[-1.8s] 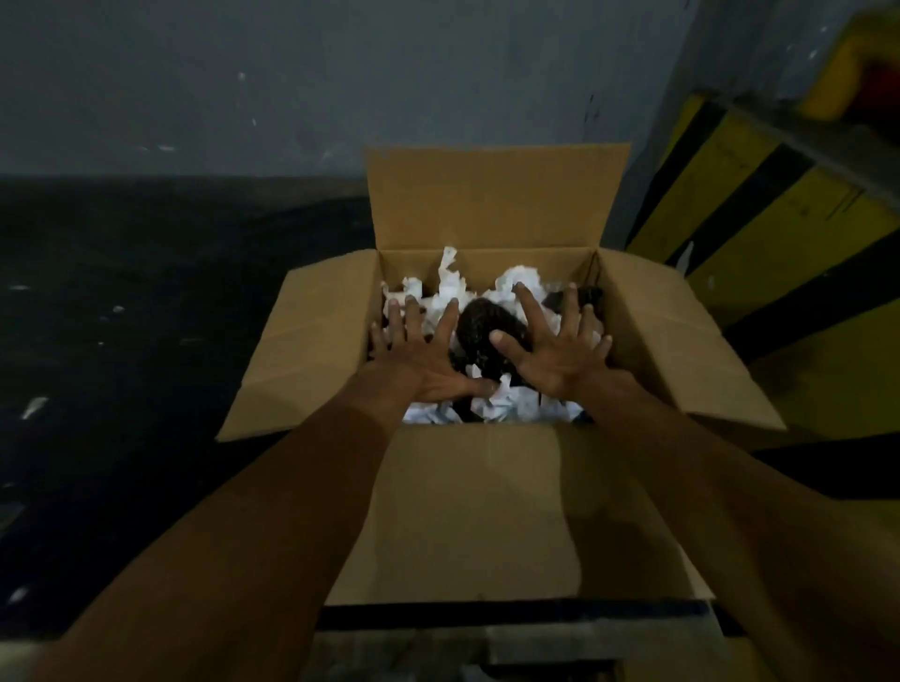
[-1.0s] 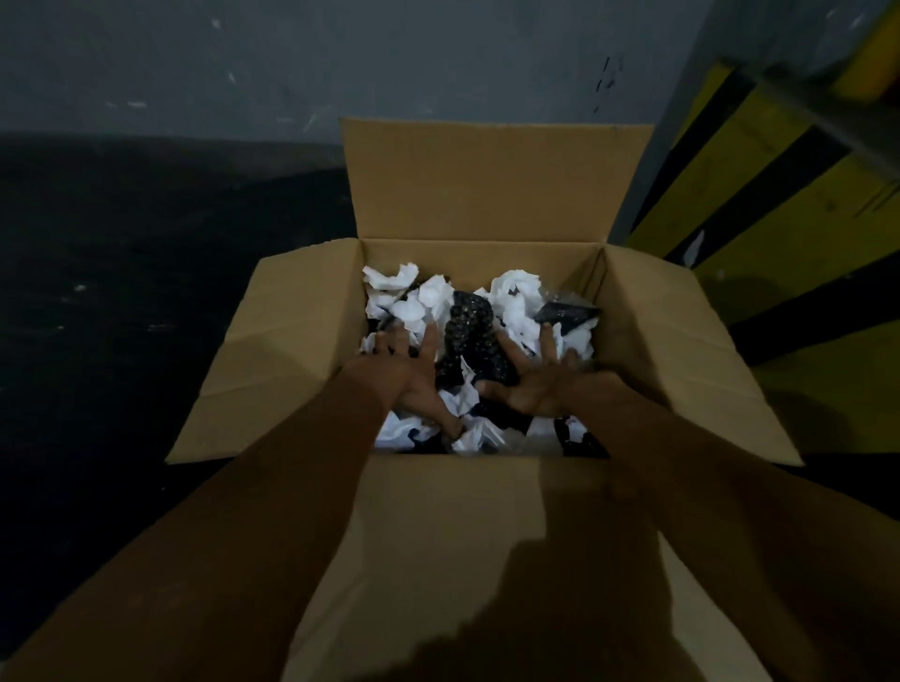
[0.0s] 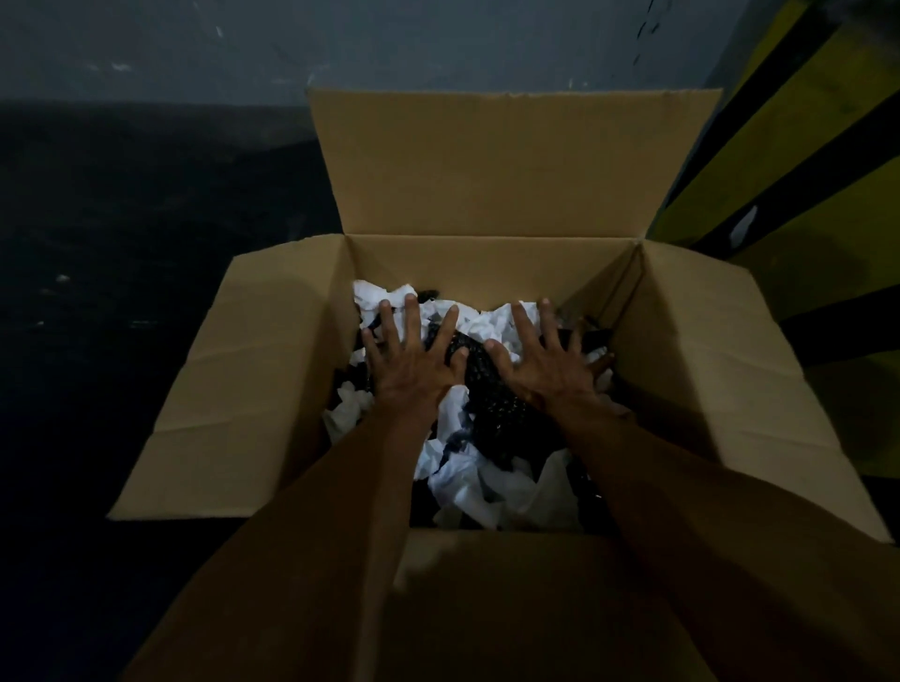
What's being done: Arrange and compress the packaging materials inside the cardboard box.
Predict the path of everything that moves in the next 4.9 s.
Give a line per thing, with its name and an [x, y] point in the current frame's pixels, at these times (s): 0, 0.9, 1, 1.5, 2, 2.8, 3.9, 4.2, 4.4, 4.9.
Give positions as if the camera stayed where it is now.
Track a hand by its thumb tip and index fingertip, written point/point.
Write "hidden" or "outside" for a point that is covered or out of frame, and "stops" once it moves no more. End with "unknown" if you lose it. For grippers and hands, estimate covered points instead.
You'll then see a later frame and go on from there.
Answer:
crumpled white paper and black bubble wrap: [475, 408] [468, 460] [469, 445] [476, 411] [472, 465] [470, 428] [481, 407] [484, 408] [492, 407] [514, 438]
left hand: [464, 349]/[450, 305] [471, 474]/[450, 335] [468, 488]/[455, 352] [467, 458]/[453, 356] [442, 483]/[435, 324] [387, 491]/[424, 344] [473, 360]/[448, 310] [460, 349]/[459, 301] [469, 339]/[474, 301] [456, 326]/[450, 259]
right hand: [491, 339]/[517, 302] [499, 471]/[500, 335] [504, 501]/[495, 358] [501, 452]/[493, 365] [509, 459]/[503, 306] [511, 443]/[502, 303] [503, 336]/[524, 308] [522, 328]/[541, 294] [532, 344]/[545, 304] [567, 307]/[572, 299]

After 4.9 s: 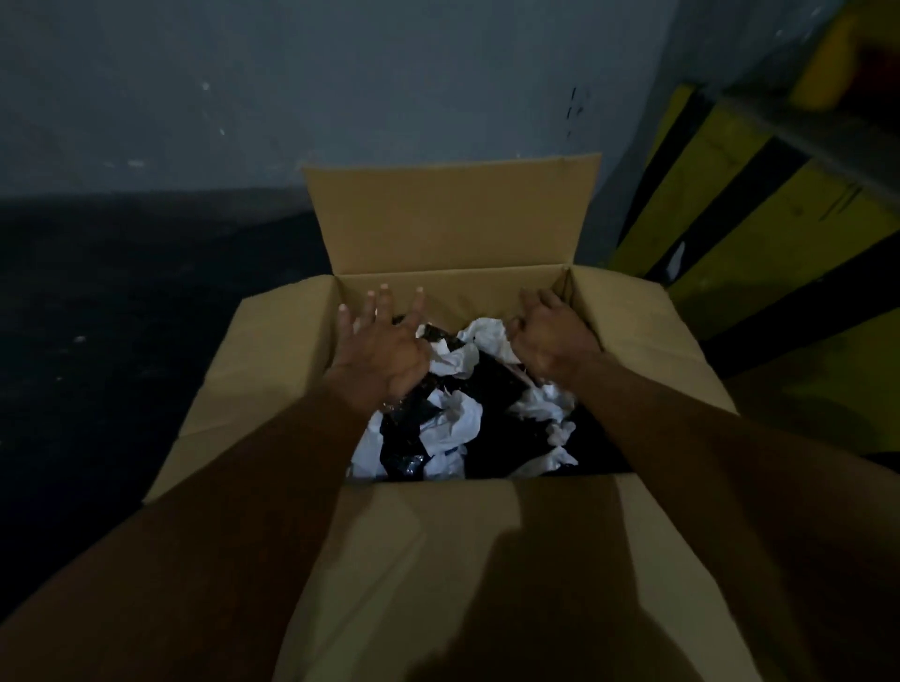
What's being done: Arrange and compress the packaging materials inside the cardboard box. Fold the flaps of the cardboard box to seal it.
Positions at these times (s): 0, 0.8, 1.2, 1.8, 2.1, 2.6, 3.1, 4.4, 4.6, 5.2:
brown cardboard box: [461, 415] [447, 411] [447, 412] [448, 422] [448, 416] [459, 425] [458, 417] [463, 375] [461, 377] [467, 423]
crumpled white paper and black bubble wrap: [467, 398] [442, 429] stops
left hand: [425, 336]/[418, 285] [470, 540]/[457, 461] [474, 540]/[458, 466] [474, 530]/[455, 459] [415, 512]/[404, 444] [272, 469]/[226, 435] [368, 502]/[381, 473] [384, 313]/[380, 158] [375, 292]/[379, 141] [394, 336]/[372, 317]
right hand: [511, 315]/[520, 315] [638, 483]/[661, 494] [740, 440]/[743, 443] [621, 443]/[638, 391] [522, 480]/[520, 430] [522, 485]/[520, 431] [521, 490]/[523, 456] [495, 309]/[489, 159] [479, 289]/[476, 142] [488, 329]/[486, 290]

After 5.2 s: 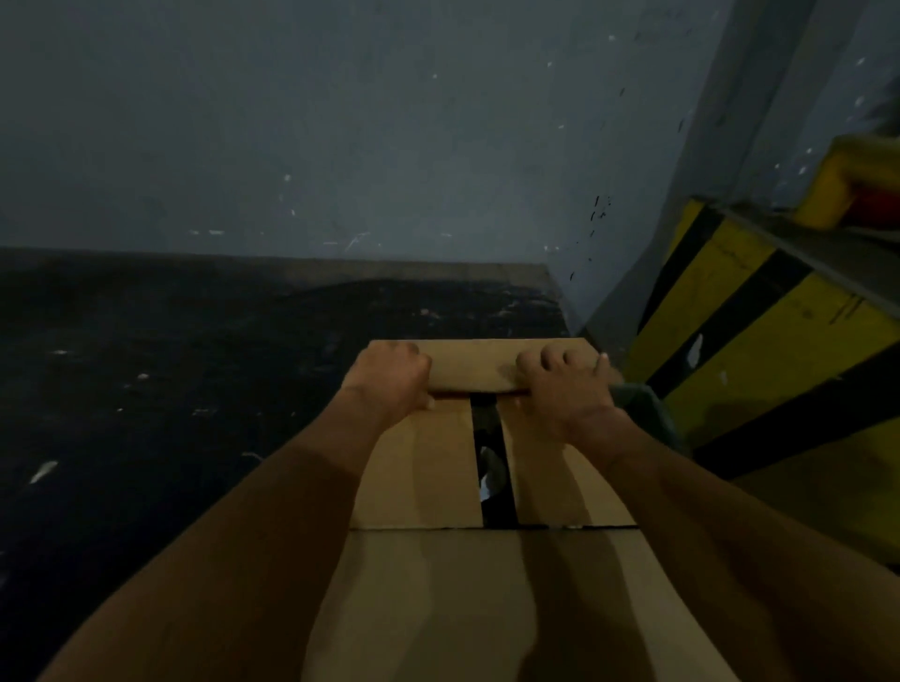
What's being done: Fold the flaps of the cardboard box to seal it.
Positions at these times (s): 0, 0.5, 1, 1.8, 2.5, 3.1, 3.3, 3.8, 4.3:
brown cardboard box: [492, 485] [500, 492] [495, 492] [505, 543] [506, 583] [500, 505] [507, 493] [501, 467] [503, 473]
left hand: [437, 393]/[418, 375] [457, 460]/[422, 392] [457, 471]/[421, 395] [361, 541]/[328, 487] [255, 465]/[285, 468] [454, 439]/[430, 344] [485, 435]/[461, 356] [477, 423]/[464, 388] [468, 423]/[458, 383]
right hand: [519, 394]/[519, 360] [516, 471]/[535, 399] [514, 482]/[535, 400] [606, 545]/[627, 502] [827, 462]/[774, 486] [603, 449]/[656, 381] [593, 440]/[608, 367] [554, 424]/[563, 391] [554, 422]/[566, 384]

